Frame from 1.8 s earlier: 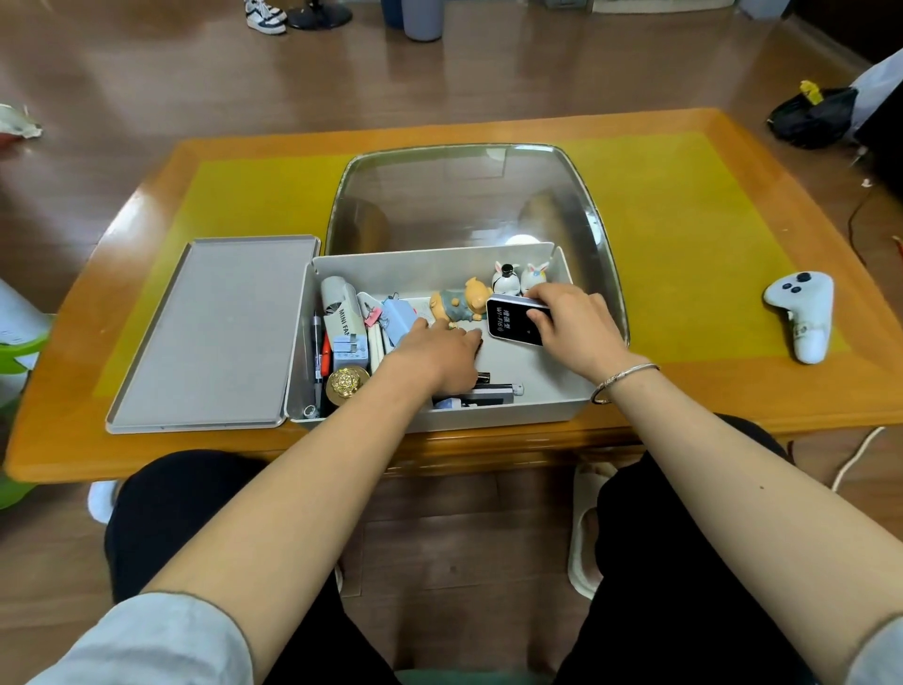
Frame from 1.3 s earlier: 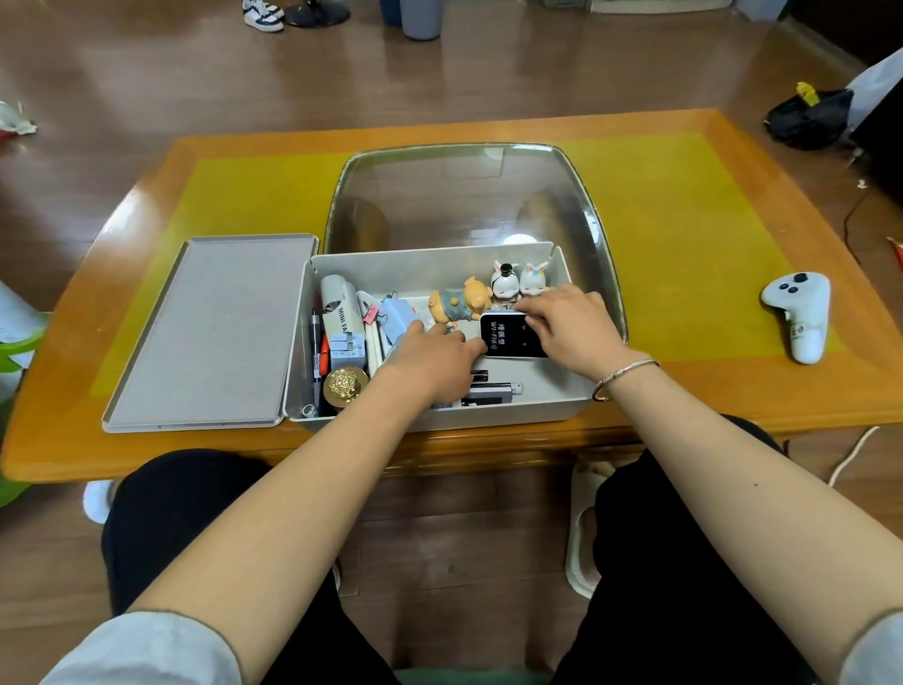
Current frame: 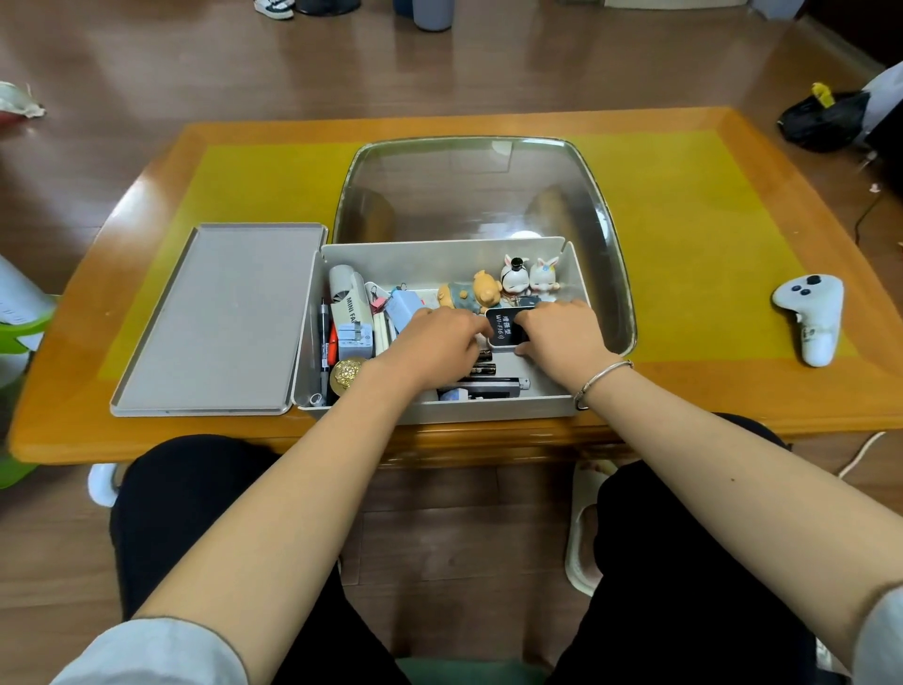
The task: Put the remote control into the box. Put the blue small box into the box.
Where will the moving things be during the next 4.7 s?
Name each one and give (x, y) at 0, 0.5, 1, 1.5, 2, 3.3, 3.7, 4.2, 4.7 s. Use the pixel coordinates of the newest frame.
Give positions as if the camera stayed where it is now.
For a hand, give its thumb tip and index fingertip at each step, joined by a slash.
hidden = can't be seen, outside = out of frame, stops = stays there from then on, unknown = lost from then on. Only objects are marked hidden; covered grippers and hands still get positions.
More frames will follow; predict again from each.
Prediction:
black rectangular remote device with silver rim: (514, 326) (501, 340) (501, 340) (501, 340) (506, 328) (504, 305) stops
light blue charger block: (405, 309) (405, 309) (405, 309) (405, 309) (405, 309) (409, 309) (417, 311) (414, 245) (459, 269)
orange animal figurine in blue shirt: (470, 292) (458, 298) (452, 296) (451, 296) (460, 288) stops
left hand: (471, 336)/(489, 328) (331, 296)/(324, 249) (332, 321)/(304, 260) (333, 320)/(305, 261) (335, 318)/(307, 262) (408, 305)/(412, 274) (428, 336)/(421, 286) (423, 282)/(417, 211) (467, 307)/(451, 214)
right hand: (515, 342)/(522, 321) (473, 302)/(483, 285) (456, 302)/(472, 295) (457, 302)/(472, 294) (495, 347)/(517, 321) (471, 329)/(462, 316) (462, 335)/(444, 329) (466, 273)/(464, 295) (457, 270)/(456, 264)

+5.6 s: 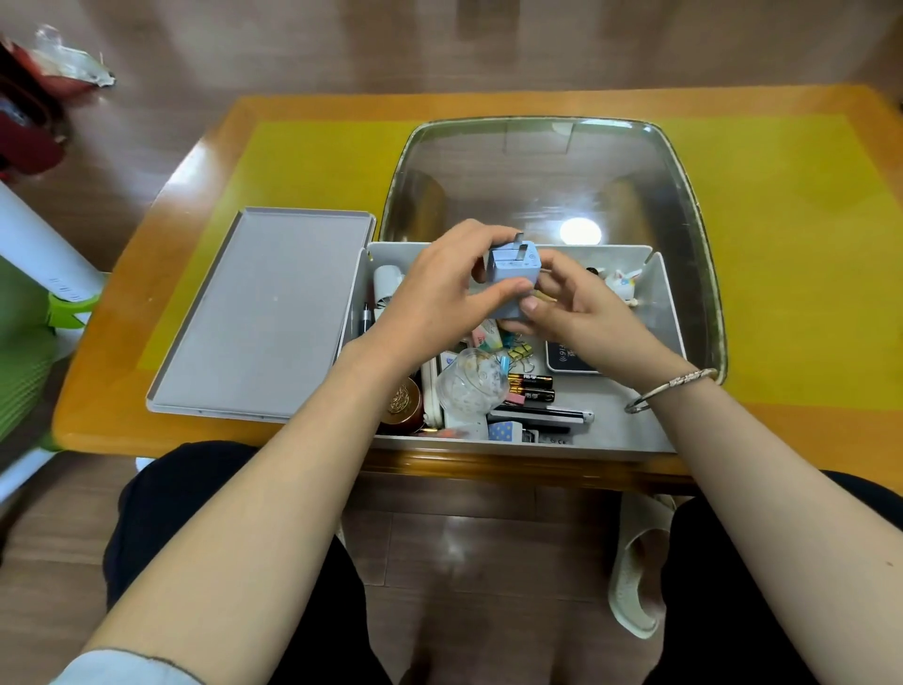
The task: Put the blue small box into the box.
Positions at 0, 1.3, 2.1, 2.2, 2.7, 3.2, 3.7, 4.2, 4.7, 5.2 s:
light blue charger block: (515, 275) (535, 278) (527, 257) (528, 260) (596, 292) (637, 311) (632, 322) (652, 332) (640, 391) (639, 422)
slim black rectangular case: (539, 414) (539, 414) (539, 414) (539, 414) (539, 414) (572, 411) (476, 378) (496, 378) (520, 378) (520, 378)
left hand: (522, 279)/(512, 237) (511, 279)/(511, 239) (512, 289)/(497, 257) (517, 294)/(496, 265) (568, 368)/(550, 305) (569, 410)/(578, 396) (510, 324)/(516, 303) (600, 432)/(603, 400) (569, 427)/(567, 415) (550, 417)/(562, 412)
right hand: (518, 301)/(505, 264) (543, 286)/(524, 278) (563, 264)/(548, 238) (564, 255)/(542, 239) (597, 271)/(610, 252) (635, 292)/(647, 268) (626, 302)/(635, 280) (639, 310)/(645, 291) (618, 382)/(616, 353) (626, 389)/(613, 389)

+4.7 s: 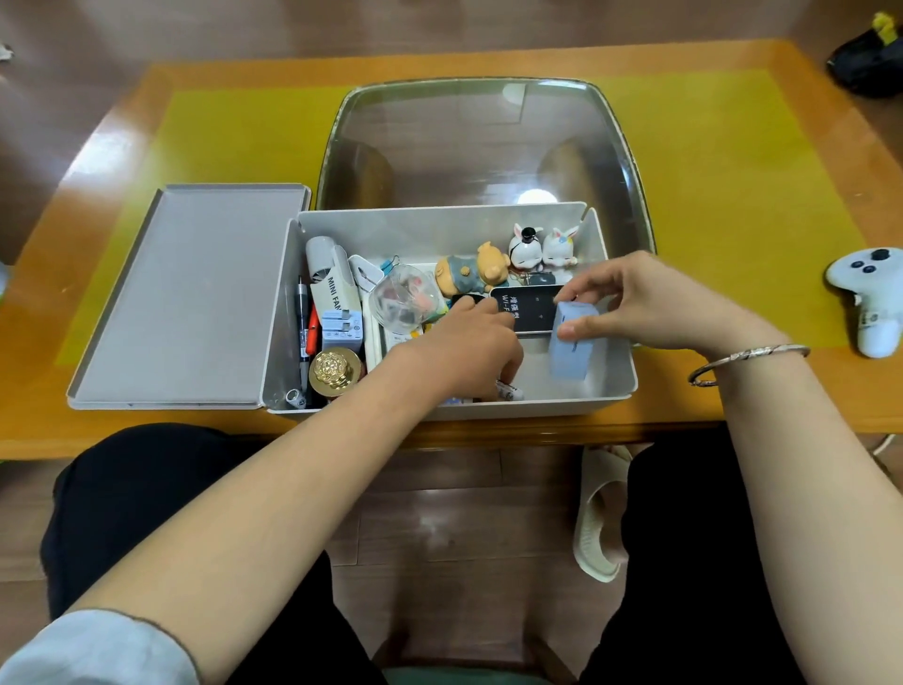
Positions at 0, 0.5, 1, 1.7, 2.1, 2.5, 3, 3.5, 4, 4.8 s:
light blue charger block: (571, 340) (578, 374) stops
light blue charger block: (341, 328) (341, 328) (341, 328) (341, 328) (341, 328) (348, 325) (356, 322) (373, 267) (484, 259) (487, 260)
left hand: (516, 387)/(513, 375) (497, 379)/(509, 373) (600, 391)/(575, 353) (570, 406)/(582, 350) (589, 390)/(573, 336) (422, 306)/(420, 271) (358, 334)/(359, 311) (369, 255)/(360, 241) (465, 272)/(470, 231) (487, 277)/(485, 220)
right hand: (553, 335)/(553, 309) (567, 344)/(555, 346) (585, 288)/(607, 243) (593, 291)/(600, 278) (577, 274)/(609, 240) (498, 300)/(493, 294) (466, 340)/(449, 323) (497, 277)/(484, 274) (484, 225)/(468, 266) (467, 303)/(469, 253)

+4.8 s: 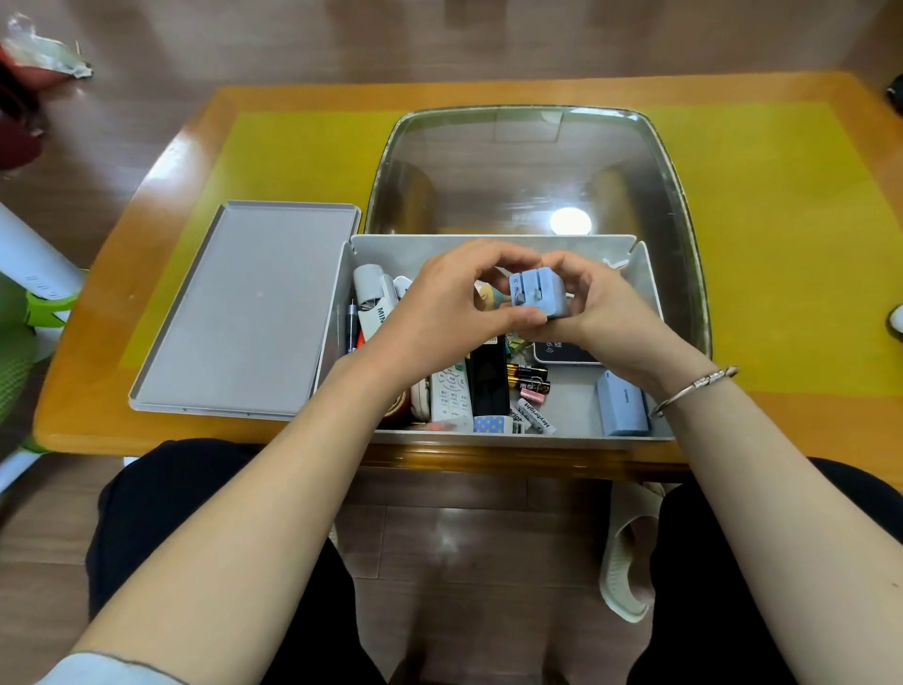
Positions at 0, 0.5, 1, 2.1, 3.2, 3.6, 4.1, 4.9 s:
light blue charger block: (538, 292) (540, 282) (545, 294) (540, 272) (613, 309) (610, 316) stops
black and gold batteries: (529, 379) (529, 379) (529, 379) (529, 379) (540, 383) (537, 390) (536, 407) (555, 354)
left hand: (539, 312)/(540, 256) (501, 265)/(515, 231) (530, 296)/(525, 248) (525, 298)/(501, 273) (527, 378)/(542, 374) (530, 374)/(538, 365) (532, 401)/(537, 373) (531, 347)/(558, 342)
right hand: (516, 334)/(520, 285) (551, 250)/(527, 283) (536, 285)/(524, 307) (548, 279)/(545, 251) (593, 333)/(599, 282) (592, 340)/(596, 288) stops

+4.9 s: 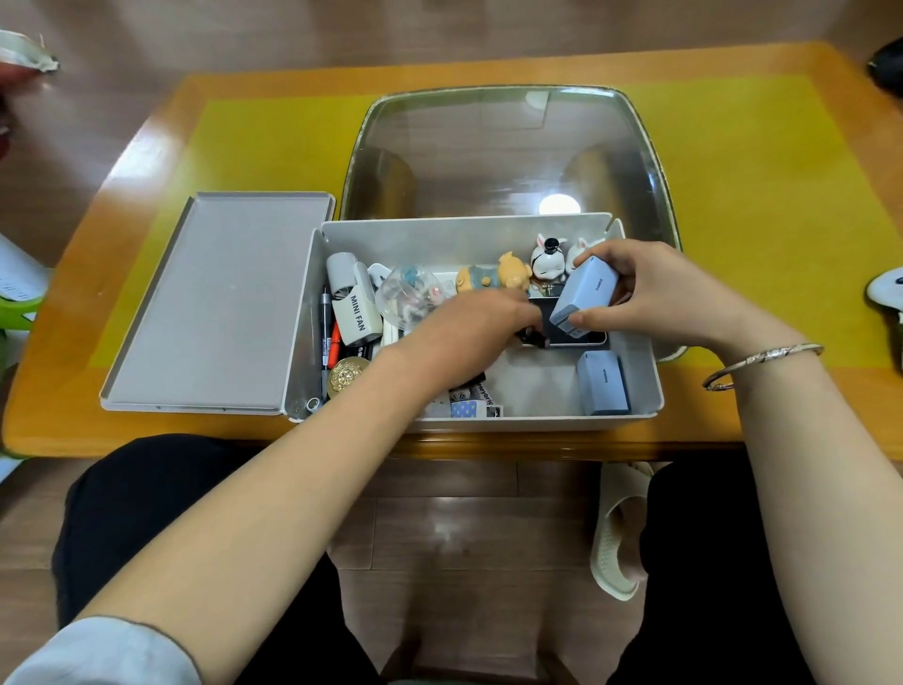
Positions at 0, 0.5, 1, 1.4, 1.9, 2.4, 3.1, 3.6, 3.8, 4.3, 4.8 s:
light blue charger block: (602, 383) (602, 383) (602, 383) (602, 383) (602, 383) (602, 383) (611, 383) (609, 385) (629, 339) stops
light blue charger block: (583, 297) (581, 296) (577, 301) (567, 321) (555, 373) (555, 379) (573, 385) (573, 387) (598, 355) stops
black and gold batteries: (532, 336) (433, 267) (443, 270) (452, 272) stops
gray plastic storage box: (473, 321) (473, 321) (473, 321) (473, 321) (473, 321) (473, 321) (473, 321) (473, 321) (473, 321) (472, 322) (503, 310)
left hand: (509, 331)/(535, 325) (400, 266)/(425, 252) (507, 326)/(516, 307) (519, 407)/(526, 405) (505, 399)/(502, 403) (572, 384)/(550, 340) (557, 423)/(579, 371) (560, 417)/(577, 365) (585, 432)/(577, 370) (472, 295)/(468, 282) (404, 260)/(405, 235)
right hand: (567, 323)/(572, 268) (563, 323)/(569, 267) (562, 333)/(564, 274) (554, 356)/(548, 294) (544, 409)/(521, 340) (608, 316)/(596, 309) (618, 345)/(585, 341) (623, 349)/(591, 363) (617, 326)/(587, 331) (617, 301)/(633, 306) (654, 265)/(648, 266)

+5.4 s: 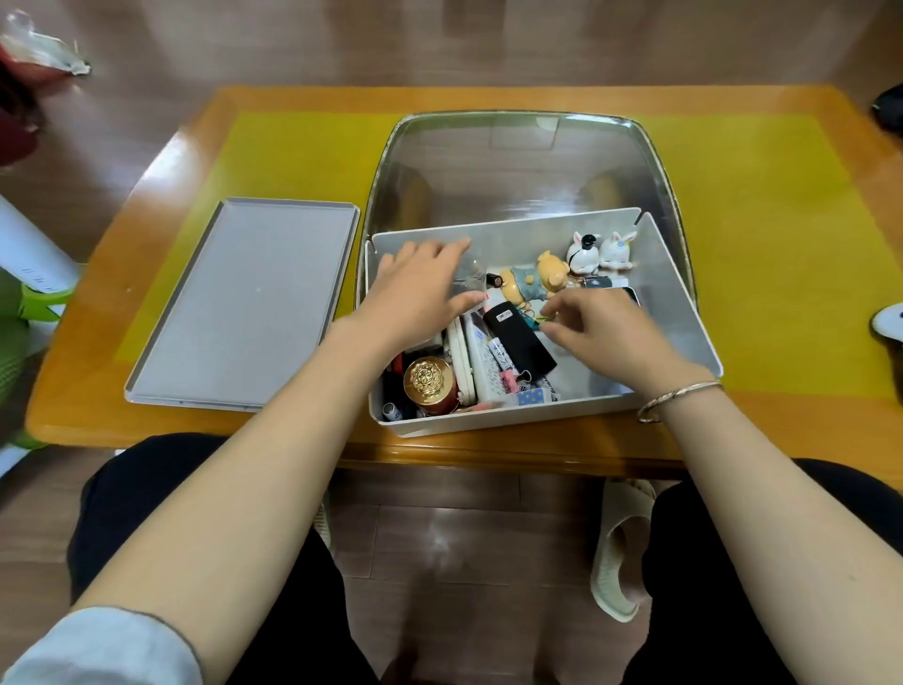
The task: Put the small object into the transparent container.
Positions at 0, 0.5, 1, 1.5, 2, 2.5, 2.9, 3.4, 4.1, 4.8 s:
small transparent plastic cup: (468, 278) (465, 255) (460, 246) (497, 308) (332, 219) (297, 225) (314, 232) (567, 358) (580, 341) (580, 341)
slim black rectangular case: (519, 340) (517, 318) (529, 354) (529, 354) (523, 351) (543, 356) stops
red jar with gold lid: (430, 384) (430, 384) (430, 384) (430, 384) (430, 384) (427, 380) (494, 314) (609, 267) (572, 271) (575, 266)
left hand: (483, 290)/(468, 232) (488, 287)/(474, 205) (491, 283)/(472, 208) (524, 348)/(508, 279) (363, 256)/(324, 197) (328, 258)/(287, 201) (359, 263)/(306, 199) (567, 335)/(546, 258) (470, 316)/(470, 312) (467, 304)/(459, 320)
right hand: (541, 323)/(541, 314) (526, 336)/(550, 340) (529, 295)/(526, 306) (516, 290)/(486, 312) (510, 364)/(528, 328) (425, 398)/(412, 343) (490, 282)/(485, 278) (634, 233)/(623, 245) (594, 242)/(583, 240) (598, 233)/(589, 226)

